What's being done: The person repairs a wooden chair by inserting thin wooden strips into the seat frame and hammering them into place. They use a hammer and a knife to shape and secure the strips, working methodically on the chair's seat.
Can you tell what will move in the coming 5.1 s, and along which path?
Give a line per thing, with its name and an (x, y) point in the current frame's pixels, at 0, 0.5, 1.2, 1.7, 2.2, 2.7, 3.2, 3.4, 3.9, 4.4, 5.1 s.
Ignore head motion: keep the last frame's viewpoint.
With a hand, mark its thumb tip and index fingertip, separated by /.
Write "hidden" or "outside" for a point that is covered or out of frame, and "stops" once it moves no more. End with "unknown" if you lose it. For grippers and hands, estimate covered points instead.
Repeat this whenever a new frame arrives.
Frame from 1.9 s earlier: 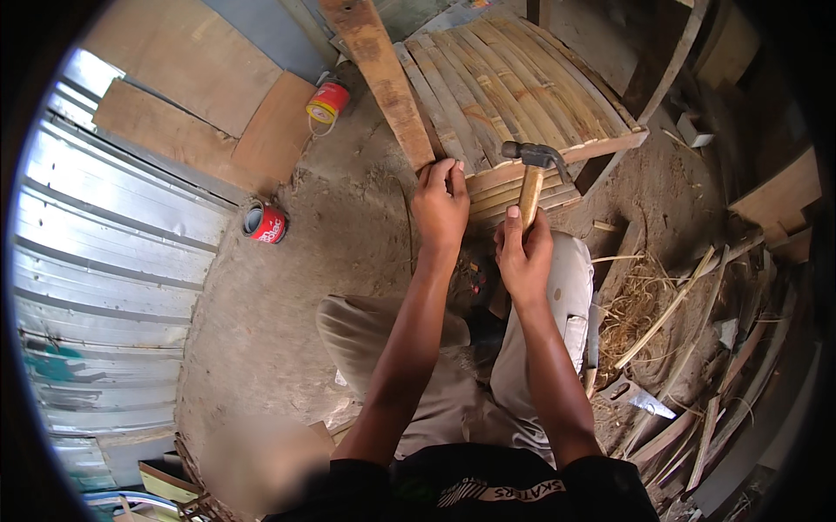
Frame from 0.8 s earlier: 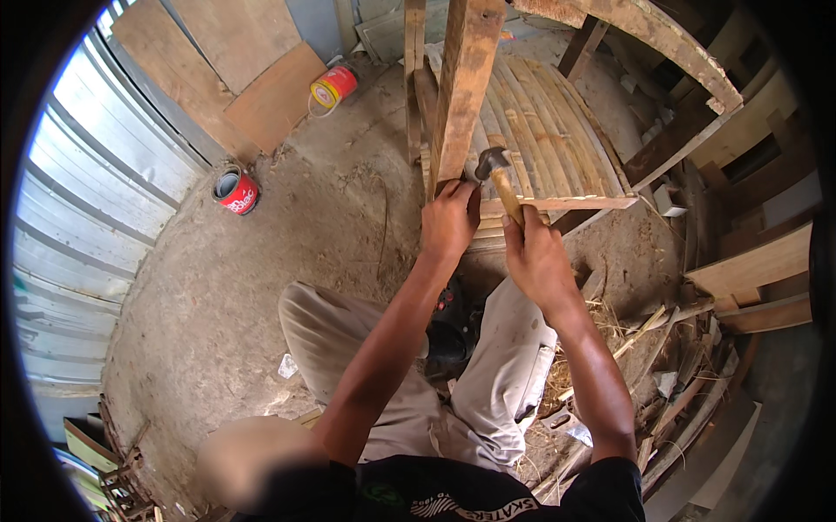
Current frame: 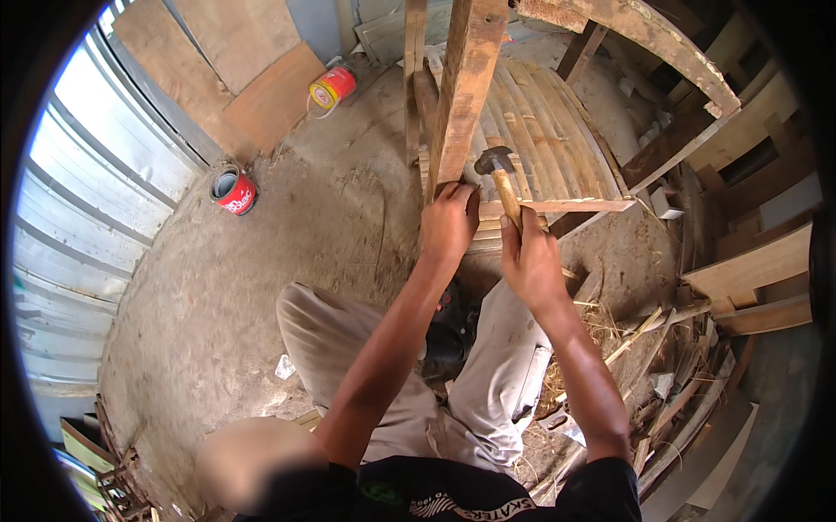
claw hammer with wooden handle: (504, 189) (506, 194) (543, 304) (525, 296) (523, 284) (525, 286) (524, 285) (523, 284) (528, 260) (507, 190) (503, 194)
left hand: (474, 195)/(473, 191) (476, 197)/(473, 190) (477, 216)/(460, 192) (480, 204)/(466, 184) (479, 203)/(468, 185) (481, 207)/(473, 183) (478, 207)/(474, 184) (478, 207)/(473, 185) (480, 205)/(471, 185) (473, 203)/(473, 186) (473, 206)/(473, 190)
right hand: (507, 222)/(516, 223) (509, 224)/(518, 225) (525, 305)/(521, 305) (507, 305)/(501, 308) (504, 296)/(498, 296) (511, 296)/(502, 297) (508, 294)/(500, 296) (509, 294)/(499, 295) (517, 271)/(506, 272) (514, 218)/(520, 202) (514, 220)/(520, 204)

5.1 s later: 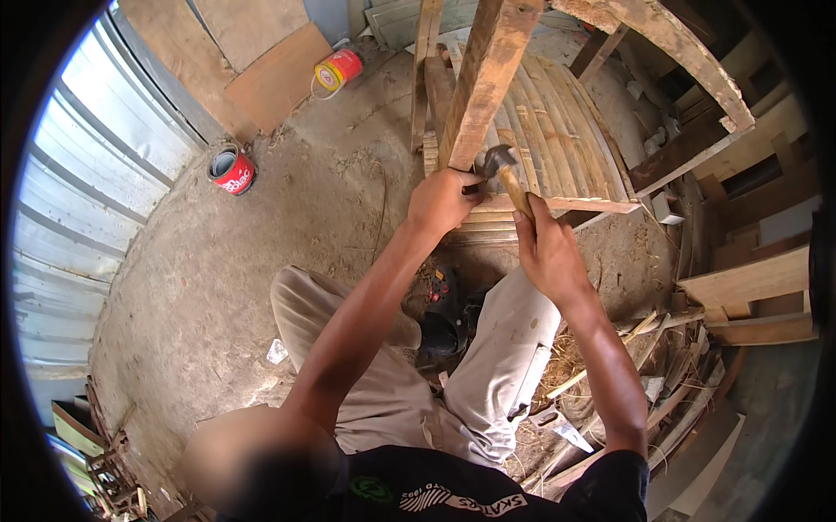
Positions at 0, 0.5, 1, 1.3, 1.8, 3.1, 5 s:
claw hammer with wooden handle: (513, 188) (519, 183) (526, 180) (514, 187) (523, 178) (526, 176) (534, 172)
right hand: (523, 215)/(530, 199) (525, 213)/(532, 197) (525, 211)/(533, 196) (523, 215)/(533, 196) (525, 214)/(534, 196) (535, 200)/(537, 205) (536, 208)/(540, 212)

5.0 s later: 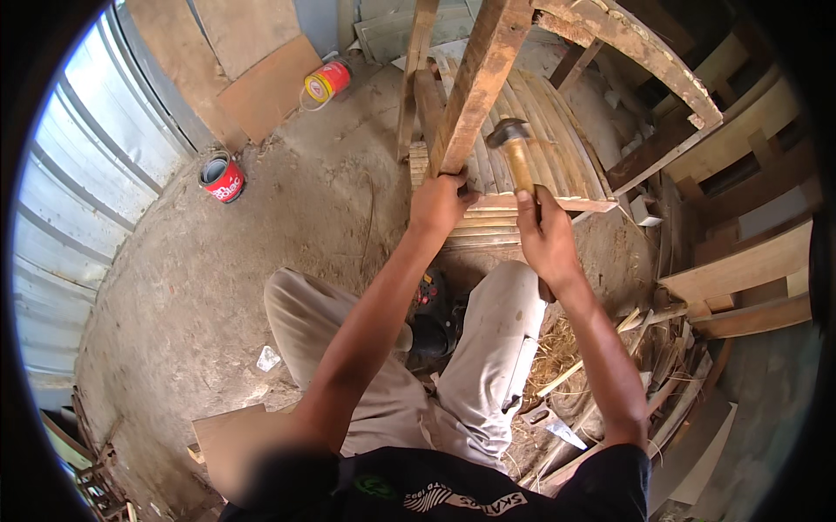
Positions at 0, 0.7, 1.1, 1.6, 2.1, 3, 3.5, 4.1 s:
claw hammer with wooden handle: (519, 167) (549, 172) (590, 152) (671, 230) (590, 234) (490, 215) (566, 260) (563, 184)
left hand: (478, 195)/(464, 170) (463, 207)/(456, 188) (415, 136)/(421, 141) (422, 128)/(430, 128) (417, 125)/(429, 130) (410, 117)/(433, 129) (447, 29)/(469, 57) (432, 31)/(469, 62)
right hand: (521, 199)/(524, 203) (536, 208)/(532, 202) (570, 203)/(555, 189) (592, 246)/(558, 225) (547, 254)/(527, 253) (503, 258)/(495, 264) (522, 285)/(513, 300) (537, 180)/(528, 187)

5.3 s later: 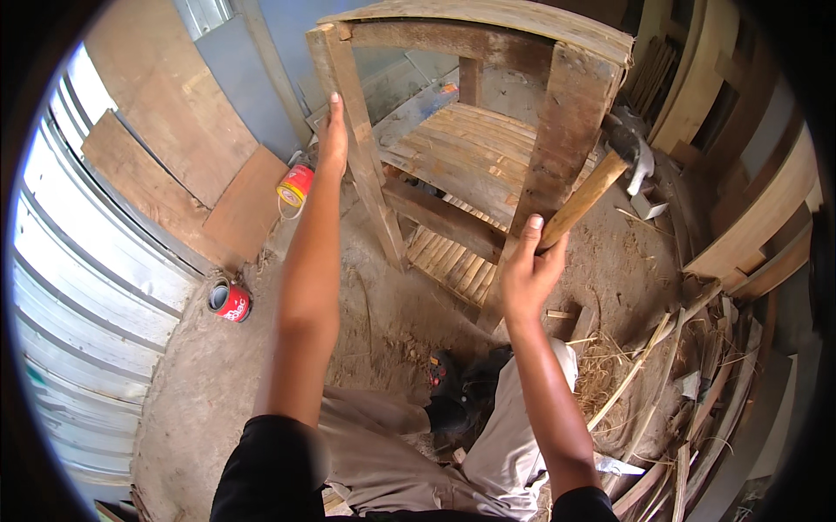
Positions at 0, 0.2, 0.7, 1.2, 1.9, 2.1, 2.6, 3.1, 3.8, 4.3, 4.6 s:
claw hammer with wooden handle: (584, 198) (581, 206) (653, 196) (662, 202) (528, 300) (578, 277) (553, 250) hidden hidden hidden (579, 277)
wooden chair with bamboo slats: (468, 159) (465, 158) (483, 165) (490, 175) (496, 190) (499, 190) (506, 188) (485, 185) (484, 187) stops
left hand: (332, 95)/(335, 107) (341, 99)/(344, 111) (378, 136)/(370, 138) (495, 226)/(472, 210) (449, 113)/(483, 142) (463, 143)/(495, 183) (455, 127)/(480, 139) (596, 164)/(603, 190) (514, 281)/(508, 262) (511, 281)/(508, 274) (512, 283)/(510, 273)
right hand: (532, 221)/(551, 210) (536, 208)/(573, 201) (610, 193)/(618, 191) (636, 202)/(631, 206) (500, 293)/(520, 277) (543, 262)/(551, 256) (519, 257)/(545, 248) (561, 250)/(566, 230) (566, 245)/(578, 225) (568, 247)/(579, 231) (574, 265)/(587, 250)

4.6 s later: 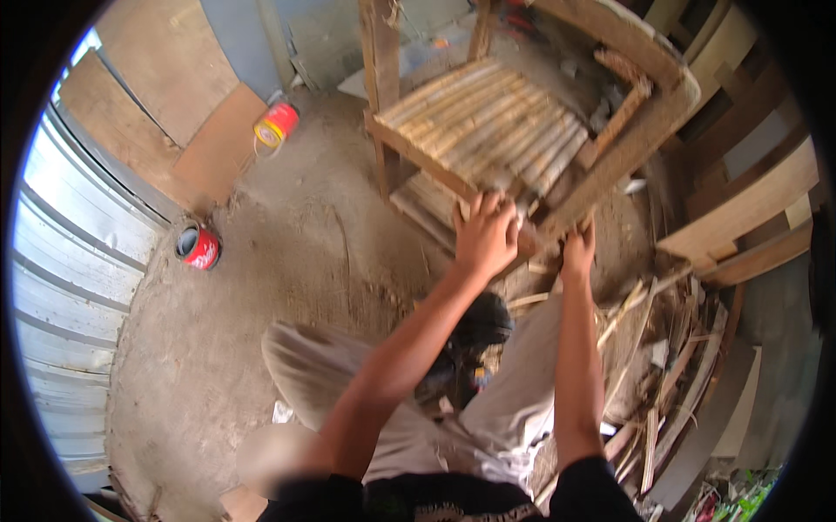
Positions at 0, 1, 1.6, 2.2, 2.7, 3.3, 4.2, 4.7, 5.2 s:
claw hammer with wooden handle: (584, 223) (554, 288) (555, 339) (558, 365) (558, 365) (558, 365) (534, 366) (565, 301) (569, 261)
small metal nail: hidden hidden hidden hidden hidden (518, 330) (517, 302) (501, 205) hidden
left hand: (512, 225)/(511, 215) (516, 228)/(511, 213) (506, 235)/(508, 209) (495, 293)/(494, 287) (484, 297)/(480, 294) (522, 318)/(518, 315) (516, 303)/(515, 298) (495, 220)/(493, 209) (498, 224)/(514, 208)
right hand: (569, 217)/(580, 205) (536, 296)/(548, 284) (525, 344)/(520, 353) (495, 330)/(495, 329) (482, 322)/(479, 324) (526, 323)/(519, 327) (514, 374)/(517, 383) (530, 308)/(531, 310) (531, 263)/(535, 256)

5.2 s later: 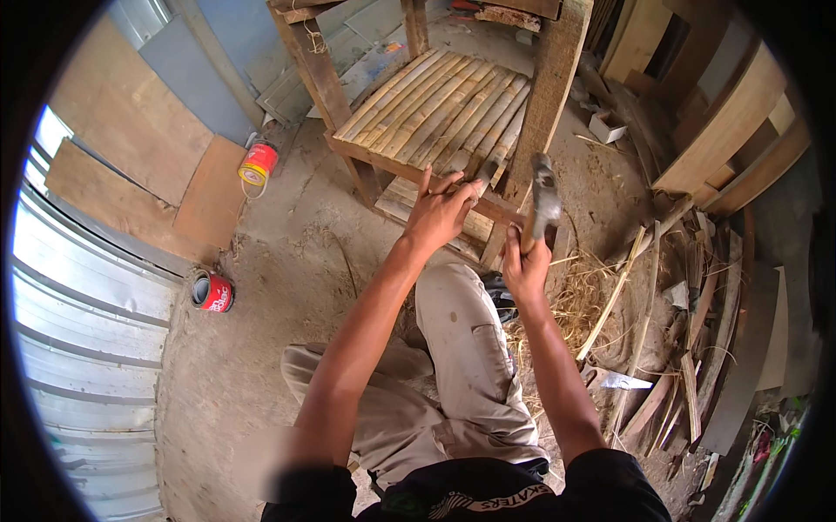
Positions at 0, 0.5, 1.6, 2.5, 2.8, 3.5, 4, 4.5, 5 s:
claw hammer with wooden handle: (536, 219) (486, 195) (488, 180) (492, 183) (512, 199) (505, 194) stops
left hand: (469, 203)/(479, 184) (470, 202)/(470, 191) (477, 187)/(475, 182) stops
right hand: (507, 231)/(511, 224) (485, 214)/(497, 191) (486, 203)/(498, 190) (487, 206)/(498, 194) (501, 229)/(511, 214) (521, 227)/(527, 227) (521, 226)/(527, 227) (521, 225)/(529, 229) (514, 231)/(523, 233)

